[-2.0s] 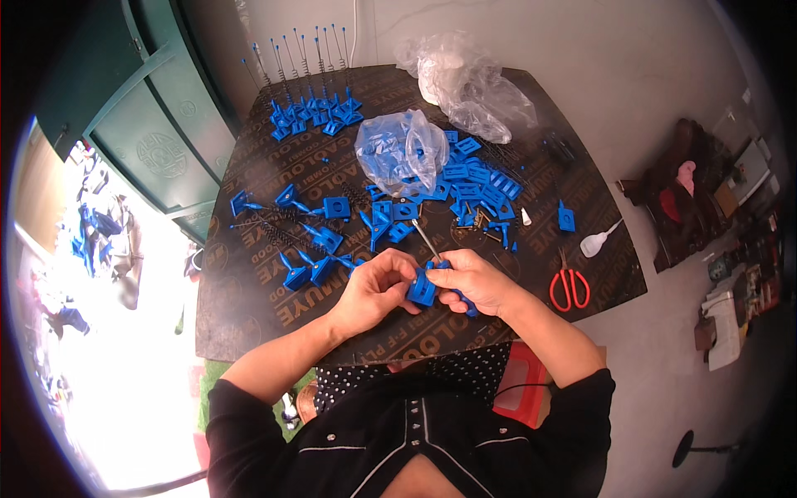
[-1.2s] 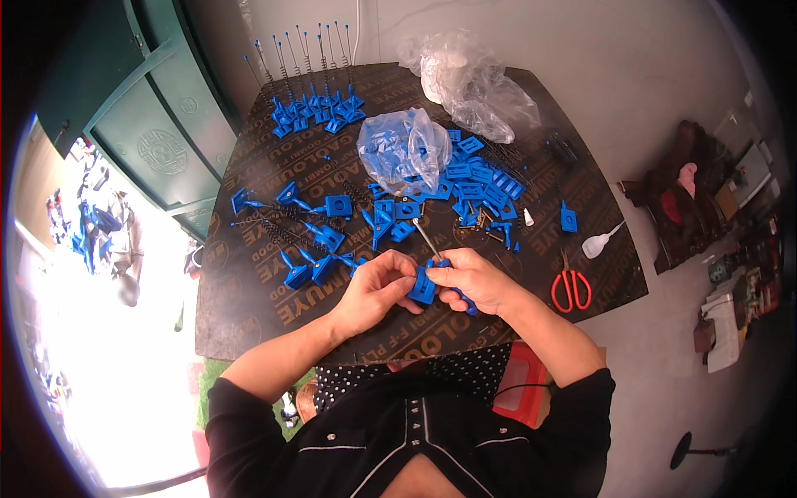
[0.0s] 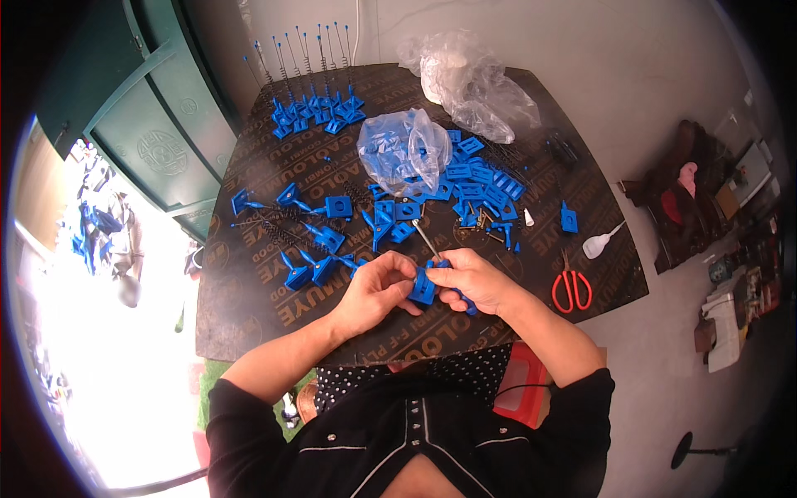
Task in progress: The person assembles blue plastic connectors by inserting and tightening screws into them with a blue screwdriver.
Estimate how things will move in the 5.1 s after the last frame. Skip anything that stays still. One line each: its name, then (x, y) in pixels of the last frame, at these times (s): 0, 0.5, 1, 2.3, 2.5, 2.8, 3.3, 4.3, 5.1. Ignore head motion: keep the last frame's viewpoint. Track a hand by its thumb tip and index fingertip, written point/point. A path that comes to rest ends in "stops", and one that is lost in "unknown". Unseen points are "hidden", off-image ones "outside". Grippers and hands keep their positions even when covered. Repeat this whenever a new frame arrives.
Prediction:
blue-handled screwdriver: (443, 264) (445, 265) (444, 264) (446, 265) (445, 265) (444, 264) (475, 281) (482, 324) (485, 302)
right hand: (427, 272)/(432, 278) (428, 272)/(431, 278) (428, 272)/(430, 276) (429, 273)/(432, 281) (427, 273)/(430, 281) (426, 270)/(431, 280) (472, 274)/(463, 289) (475, 328)/(471, 328) (480, 310)/(482, 302)

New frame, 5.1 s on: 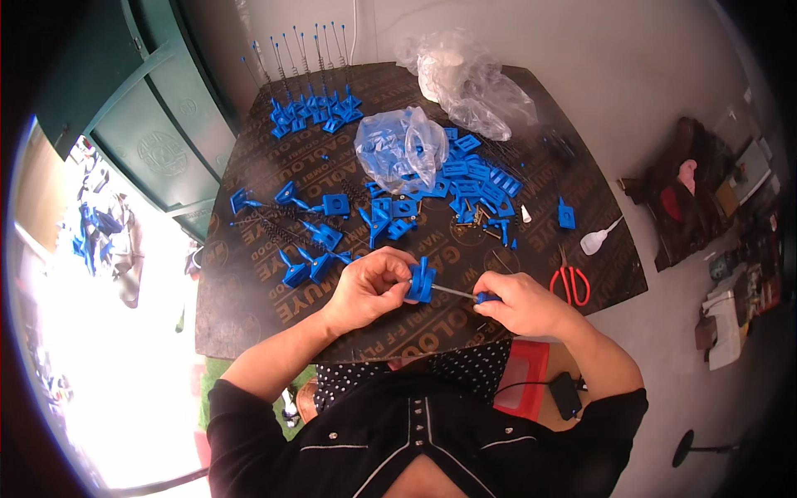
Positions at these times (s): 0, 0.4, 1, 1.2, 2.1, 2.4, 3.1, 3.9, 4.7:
blue-handled screwdriver: (482, 298) (479, 295) (483, 290) (480, 289) (480, 293) (480, 289) (479, 290) (475, 277) (481, 267)
blue plastic connector: (420, 283) (420, 280) (420, 280) (419, 278) (417, 278) (417, 278) (417, 276) (411, 268) (416, 268)
right hand: (476, 306)/(479, 298) (477, 298)/(481, 295) (478, 298)/(488, 282) (480, 291)/(485, 288) (473, 301)/(483, 284) (474, 301)/(485, 288) (474, 298)/(485, 292) (472, 286)/(477, 276) (478, 275)/(480, 265)

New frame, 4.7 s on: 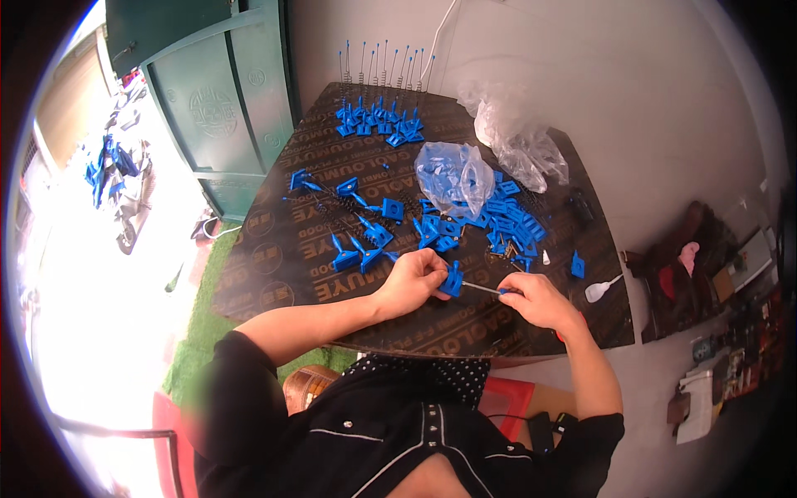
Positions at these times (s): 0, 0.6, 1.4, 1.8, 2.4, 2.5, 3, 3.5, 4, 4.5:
blue-handled screwdriver: (504, 293) (489, 298) (486, 285) (499, 294) (508, 303) (507, 304) (503, 305) (506, 300) (494, 286) (496, 282)
blue plastic connector: (451, 281) (441, 280) (432, 267) (444, 279) (457, 290) (456, 291) (452, 292) stops
left hand: (446, 271)/(444, 274) (433, 269)/(432, 272) (422, 260)/(420, 262) (436, 273)/(434, 275) (448, 280)/(449, 281) (448, 279)/(448, 281) (447, 278)/(447, 279) (429, 279)/(428, 275) (451, 305)/(437, 284) (451, 314)/(433, 287)
right hand: (502, 299)/(503, 291) (490, 302)/(492, 298) (486, 288)/(487, 283) (499, 300)/(502, 294) (506, 308)/(515, 300) (505, 310)/(513, 301) (502, 312)/(509, 303) (504, 309)/(512, 302) (491, 293)/(503, 287) (476, 297)/(480, 284)

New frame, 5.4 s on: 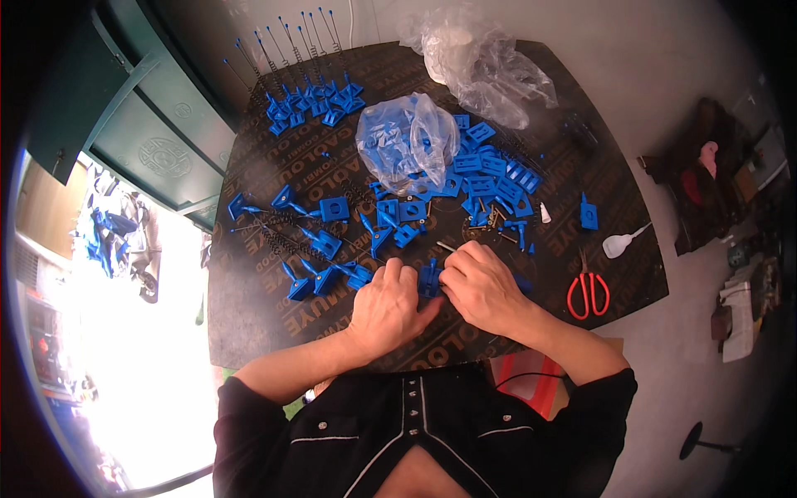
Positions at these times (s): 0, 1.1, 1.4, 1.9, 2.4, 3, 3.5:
brass screw: hidden (449, 284) (450, 283) (456, 279) (451, 289) (448, 302) (450, 299)
right hand: (451, 284)/(453, 283) (464, 287)/(463, 280) (465, 284)/(465, 279) (470, 277)/(474, 274) (467, 286)/(470, 283) (461, 298)/(463, 293) (460, 304)/(461, 295)

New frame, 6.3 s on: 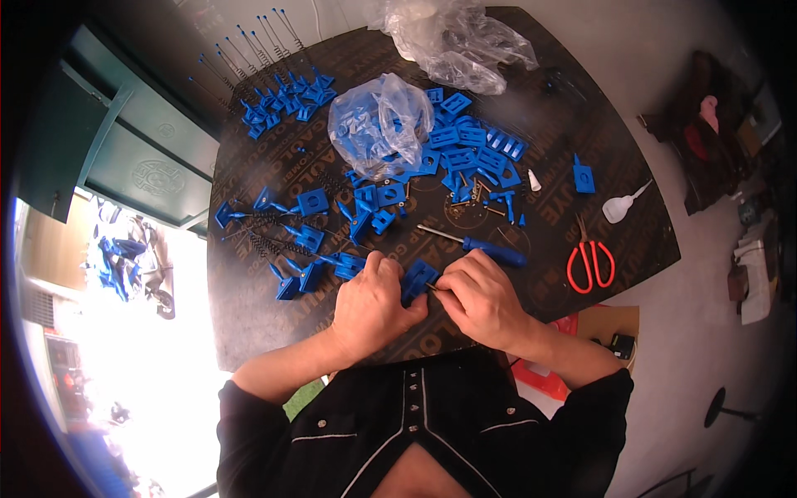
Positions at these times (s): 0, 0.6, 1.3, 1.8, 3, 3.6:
blue plastic connector: (417, 280) (419, 280) (406, 289) (377, 250) (387, 260) (386, 267)
brass screw: (432, 286) (435, 289) (422, 295) (389, 256) hidden hidden
left hand: (416, 299)/(394, 277) (418, 300)/(395, 280) (404, 302)/(383, 275) (365, 262)/(359, 239) (379, 290)/(374, 281) (375, 285)/(374, 259)
right hand: (444, 291)/(447, 287) (441, 293)/(446, 286) (428, 307)/(407, 267) (394, 268)/(384, 233) (403, 270)/(406, 260) (401, 275)/(405, 265)

